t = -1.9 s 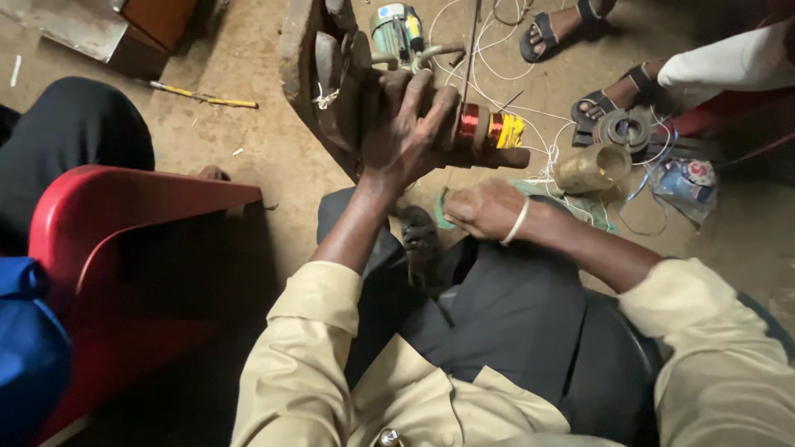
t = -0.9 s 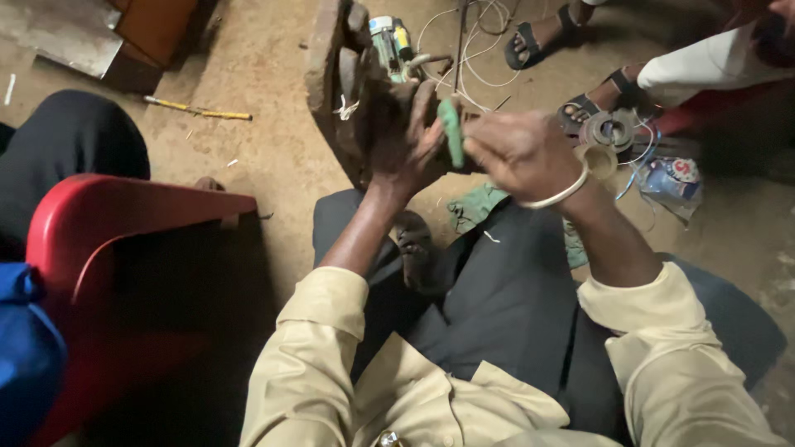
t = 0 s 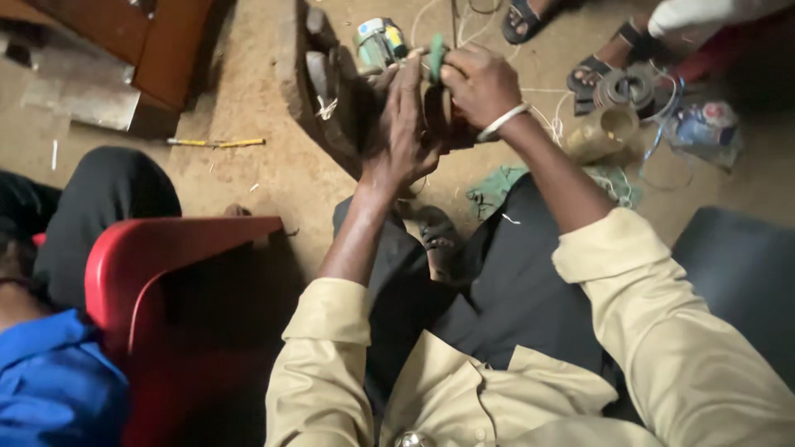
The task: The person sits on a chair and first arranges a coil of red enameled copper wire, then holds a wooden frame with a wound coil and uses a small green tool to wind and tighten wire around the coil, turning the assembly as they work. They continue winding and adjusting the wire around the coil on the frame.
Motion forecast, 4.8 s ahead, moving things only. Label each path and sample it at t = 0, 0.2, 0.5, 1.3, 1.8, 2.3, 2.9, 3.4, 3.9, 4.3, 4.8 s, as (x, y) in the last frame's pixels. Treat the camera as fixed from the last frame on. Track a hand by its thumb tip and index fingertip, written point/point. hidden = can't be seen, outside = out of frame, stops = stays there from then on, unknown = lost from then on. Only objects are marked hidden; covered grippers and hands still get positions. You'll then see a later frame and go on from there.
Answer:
wooden winding frame with copper coils: (366, 106) (375, 106) (385, 110) (373, 116) (374, 112) (363, 120) (309, 102) (333, 83) (346, 80) (354, 97) (332, 78)
small green cloth wire grip: (436, 58) (441, 57) (449, 62) (438, 62) (441, 65) (425, 74) (427, 139) (429, 183) (425, 191) (415, 5) (407, 161)
left hand: (444, 129)/(411, 52) (446, 136)/(427, 61) (454, 143)/(449, 88) (440, 145)/(427, 92) (432, 138)/(431, 94) (408, 136)/(420, 99) (359, 108)/(369, 71) (375, 72)/(364, 35) (388, 73)/(378, 36) (394, 89)/(392, 57) (373, 70)/(363, 34)
right hand: (442, 68)/(446, 66) (449, 69)/(456, 68) (455, 72)/(460, 68) (443, 76)/(449, 72) (447, 77)/(453, 77) (433, 81)/(436, 79) (430, 176)/(426, 170) (442, 193)/(440, 187) (435, 198)/(438, 194) (446, 26)/(440, 20) (433, 156)/(434, 147)

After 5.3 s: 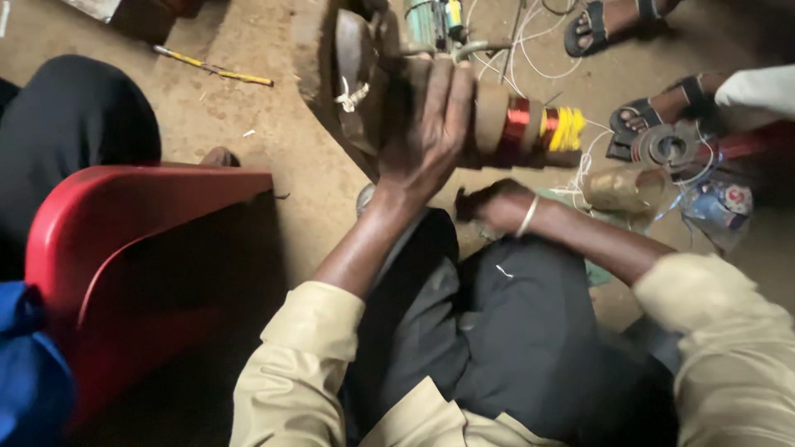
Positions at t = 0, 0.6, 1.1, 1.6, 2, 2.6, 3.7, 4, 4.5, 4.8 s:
wooden winding frame with copper coils: (407, 106) (406, 111) (403, 129) (413, 119) (406, 108) (393, 102) (401, 121) (394, 107) (400, 108) (405, 130)
small green cloth wire grip: (462, 205) (468, 186) (489, 101) (506, 33) (460, 214) (452, 226) (462, 168) (465, 147) (451, 226) (498, 52)
left hand: (456, 104)/(461, 64) (452, 110)/(460, 70) (455, 136)/(464, 99) (462, 123)/(470, 89) (452, 110)/(450, 63) (444, 101)/(440, 59) (455, 126)/(455, 91) (448, 109)/(451, 67) (452, 109)/(457, 65) (462, 136)/(470, 103)
right hand: (471, 205)/(462, 200) (478, 190)/(469, 179) (495, 106)/(493, 96) (530, 56)/(521, 47) (474, 224)/(482, 215) (480, 230)/(476, 219) (477, 154)/(474, 142) (492, 166)/(486, 150) (478, 230)/(465, 214) (512, 72)/(505, 57)

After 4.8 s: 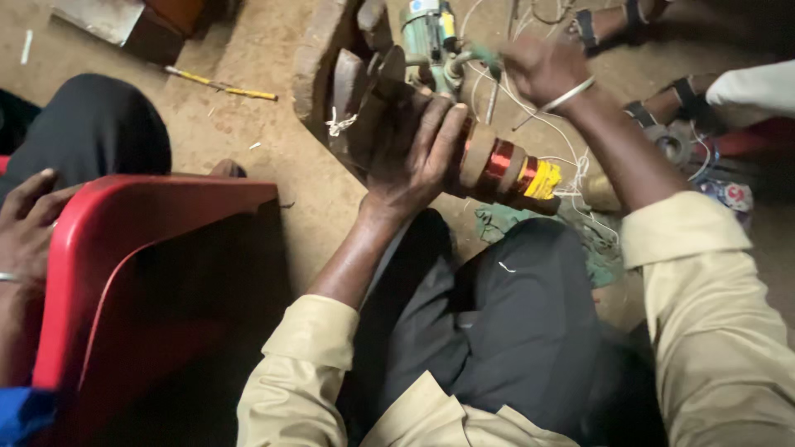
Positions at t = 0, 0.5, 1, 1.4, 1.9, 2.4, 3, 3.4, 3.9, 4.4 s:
wooden winding frame with copper coils: (397, 130) (387, 125) (381, 114) (395, 127) (394, 133) (388, 121) (396, 120) (404, 118) (398, 140) (396, 136)
small green cloth wire grip: (487, 58) (460, 92) (446, 209) (464, 148) (485, 76) (467, 87) (464, 129) (470, 212) (472, 154) (474, 71)
left hand: (452, 135)/(457, 103) (438, 129)/(443, 95) (431, 110)/(430, 71) (446, 128)/(453, 92) (450, 138)/(460, 105) (439, 125)/(448, 89) (456, 130)/(464, 90) (446, 114)/(450, 76) (449, 141)/(454, 109) (452, 142)/(461, 109)
right hand: (501, 77)/(495, 63) (491, 119)/(492, 112) (468, 212)/(473, 205) (486, 162)/(478, 155) (494, 93)/(495, 85) (490, 114)/(488, 102) (491, 148)/(492, 142) (477, 220)/(474, 211) (485, 133)/(478, 123) (496, 96)/(486, 86)

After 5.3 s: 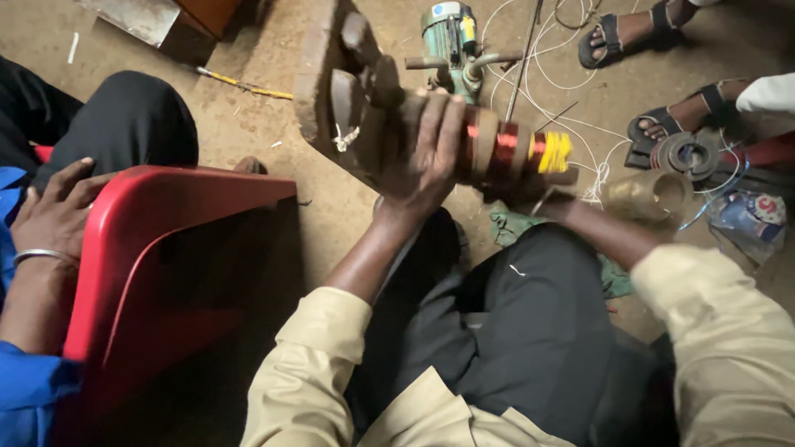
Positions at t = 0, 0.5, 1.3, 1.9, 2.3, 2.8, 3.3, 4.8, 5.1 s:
wooden winding frame with copper coils: (404, 130) (410, 140) (401, 128) (405, 130) (413, 134) (396, 128) (385, 118) (422, 134) (413, 129)
small green cloth wire grip: (499, 86) (504, 93) (478, 201) (492, 129) (505, 61) (456, 167) (447, 246) (502, 73) (484, 215)
left hand: (451, 132)/(455, 97) (461, 149)/(470, 116) (444, 134)/(447, 97) (454, 132)/(459, 97) (464, 141)/(474, 108) (451, 137)/(456, 95) (445, 131)/(454, 96) (474, 147)/(487, 112) (463, 142)/(476, 104)
right hand: (486, 192)/(487, 185) (512, 103)/(507, 93) (484, 201)/(473, 195) (485, 194)/(484, 189) (522, 84)/(521, 81) (499, 176)/(492, 167) (468, 247)/(472, 242) (531, 102)/(527, 100) (483, 211)/(486, 215)

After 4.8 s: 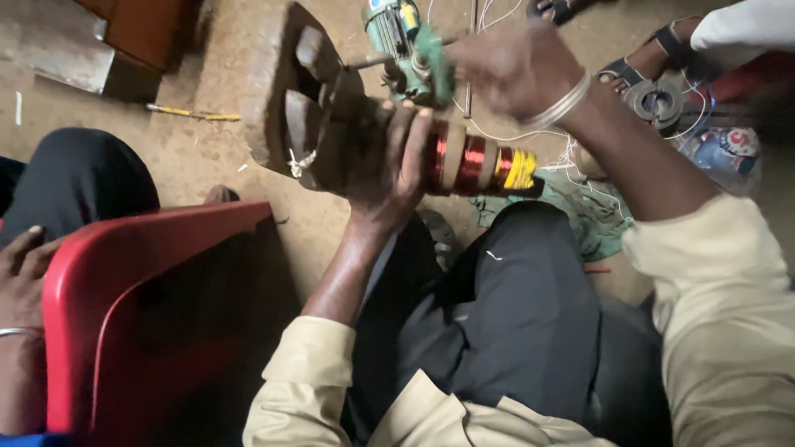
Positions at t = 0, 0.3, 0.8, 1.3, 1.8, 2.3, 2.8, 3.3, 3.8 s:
wooden winding frame with copper coils: (363, 143) (353, 139) (361, 144) (360, 143) (362, 135) (350, 132) (331, 153) (350, 147) (350, 137)
small green cloth wire grip: (435, 65) (456, 204) (456, 143) (457, 62) (436, 78) (425, 192) (428, 142) (432, 84) (427, 232)
left hand: (419, 146)/(422, 110) (407, 142)/(410, 103) (412, 147)/(417, 112) (413, 147)/(416, 111) (415, 139)/(419, 104) (406, 135)/(406, 97) (393, 157)/(388, 118) (402, 146)/(404, 111) (405, 137)/(405, 101)
right hand: (469, 89)/(466, 87) (454, 200)/(458, 202) (452, 140)/(458, 137) (466, 86)/(470, 79) (469, 113)/(471, 106) (450, 207)/(445, 199) (439, 147)/(426, 133) (461, 108)/(460, 101) (457, 234)/(462, 225)

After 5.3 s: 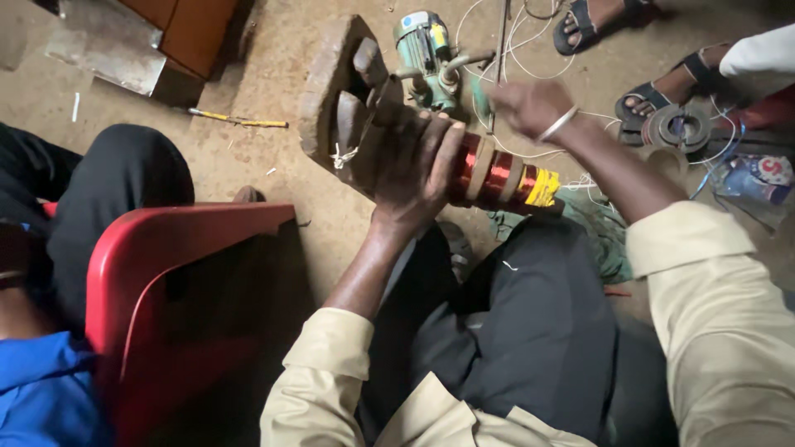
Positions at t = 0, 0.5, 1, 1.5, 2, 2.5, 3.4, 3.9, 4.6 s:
wooden winding frame with copper coils: (400, 149) (386, 149) (386, 150) (395, 142) (402, 135) (395, 149) (395, 139) (391, 146) (445, 172)
small green cloth wire grip: (479, 99) (472, 98) (464, 97) (447, 214) (464, 251) (461, 248) (453, 242) (502, 216) (578, 176)
left hand: (445, 158)/(455, 123) (439, 159)/(448, 125) (440, 162)/(448, 126) (449, 151)/(452, 114) (441, 140)/(445, 103) (430, 151)/(438, 118) (437, 141)/(440, 105) (441, 165)/(464, 134) (478, 184)/(497, 160)
right hand: (493, 116)/(490, 108) (472, 221)/(473, 218) (491, 127)/(487, 118) (481, 225)/(484, 219) (476, 250)/(478, 246) (495, 149)/(481, 135) (470, 248)/(473, 241) (473, 187)/(465, 180) (584, 186)/(571, 180)

